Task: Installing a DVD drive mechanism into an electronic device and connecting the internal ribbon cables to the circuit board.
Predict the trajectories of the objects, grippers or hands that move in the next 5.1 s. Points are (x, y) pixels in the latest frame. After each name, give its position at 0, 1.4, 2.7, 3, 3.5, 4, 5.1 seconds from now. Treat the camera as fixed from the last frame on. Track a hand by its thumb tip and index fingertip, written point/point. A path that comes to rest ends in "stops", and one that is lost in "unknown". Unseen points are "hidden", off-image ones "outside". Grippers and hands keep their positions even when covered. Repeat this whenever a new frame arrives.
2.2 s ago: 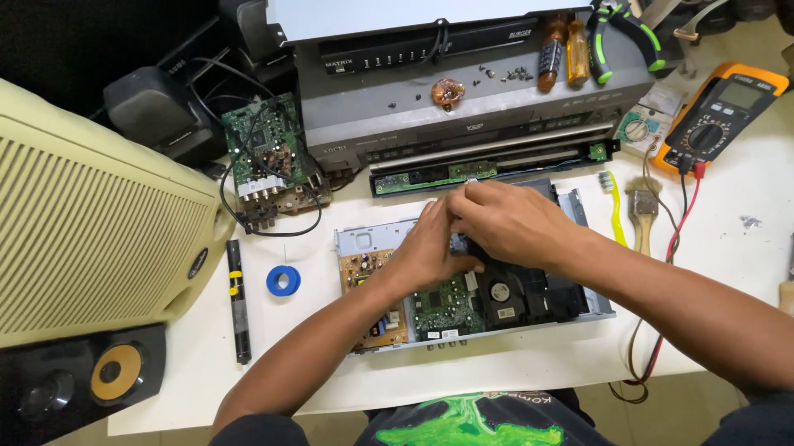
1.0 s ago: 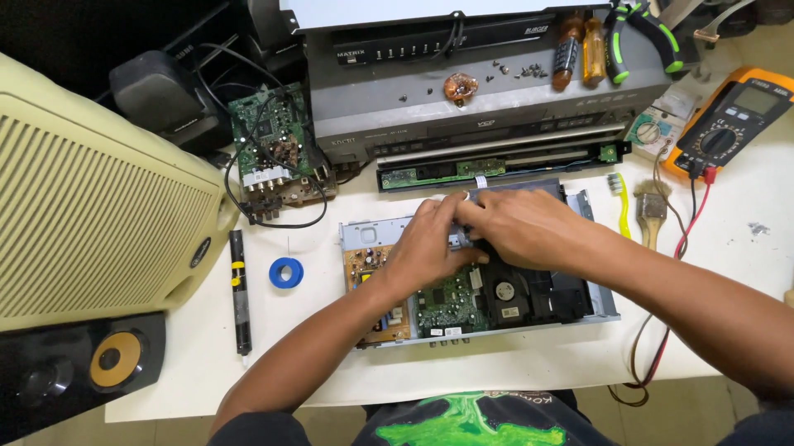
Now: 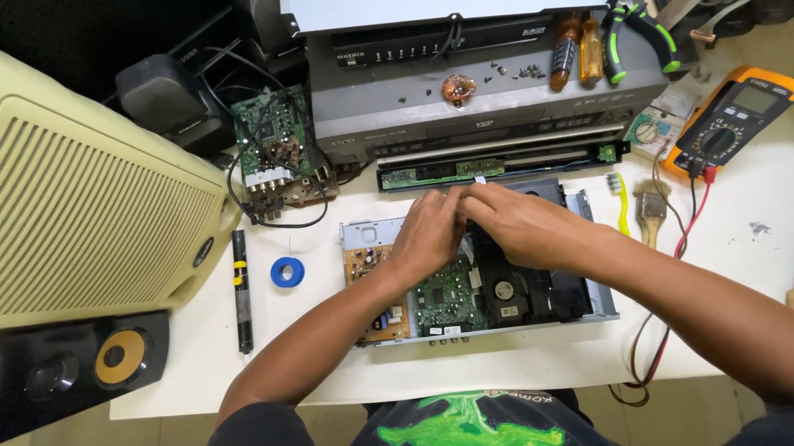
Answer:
left hand: (462, 227)/(465, 197) (458, 230)/(467, 198) (458, 230)/(465, 205) (457, 231)/(464, 206) (456, 232)/(462, 208) stops
right hand: (485, 222)/(472, 216) (501, 226)/(467, 229) (483, 222)/(467, 217) (480, 221)/(475, 214) (476, 220)/(476, 215) (463, 223)/(472, 200) (488, 237)/(472, 232)

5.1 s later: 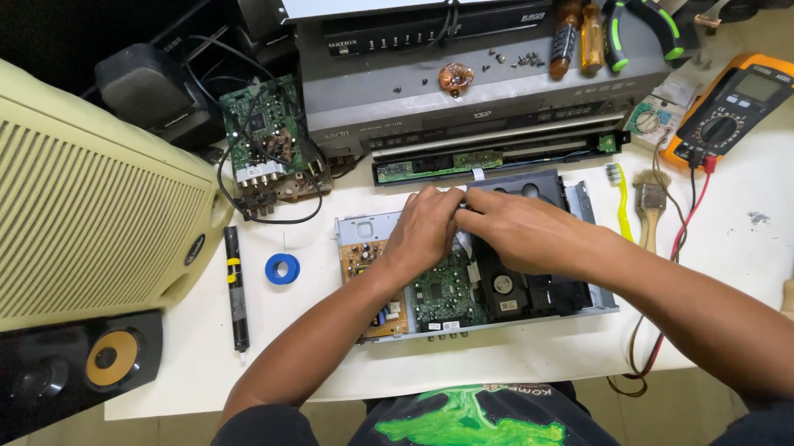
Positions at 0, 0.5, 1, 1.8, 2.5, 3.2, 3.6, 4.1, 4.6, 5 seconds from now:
black DVD drive mechanism: (526, 278) (526, 278) (526, 249) stops
right hand: (487, 232)/(471, 227) (536, 202)/(521, 197) (536, 227)/(574, 206) (571, 226)/(575, 203) (565, 231)/(580, 201) stops

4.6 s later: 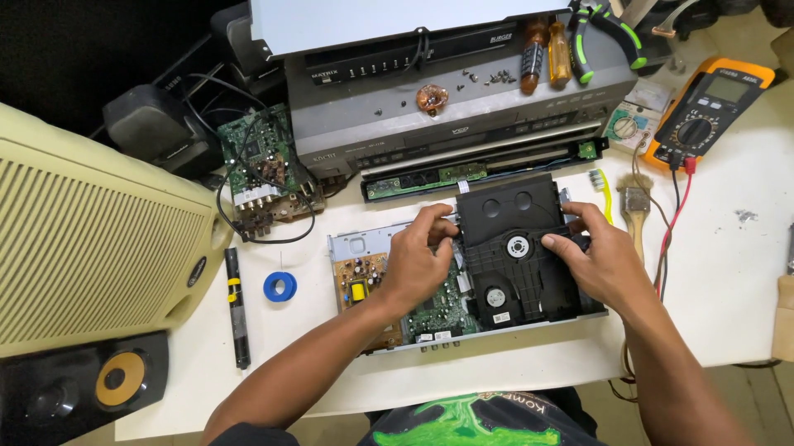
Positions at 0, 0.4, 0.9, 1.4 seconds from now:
left hand: (449, 240)/(451, 209) (440, 237)/(435, 216) (426, 233)/(426, 208) (430, 232)/(431, 209)
right hand: (549, 237)/(562, 209) (547, 237)/(561, 210) (461, 249)/(466, 253) (454, 241)/(450, 235)

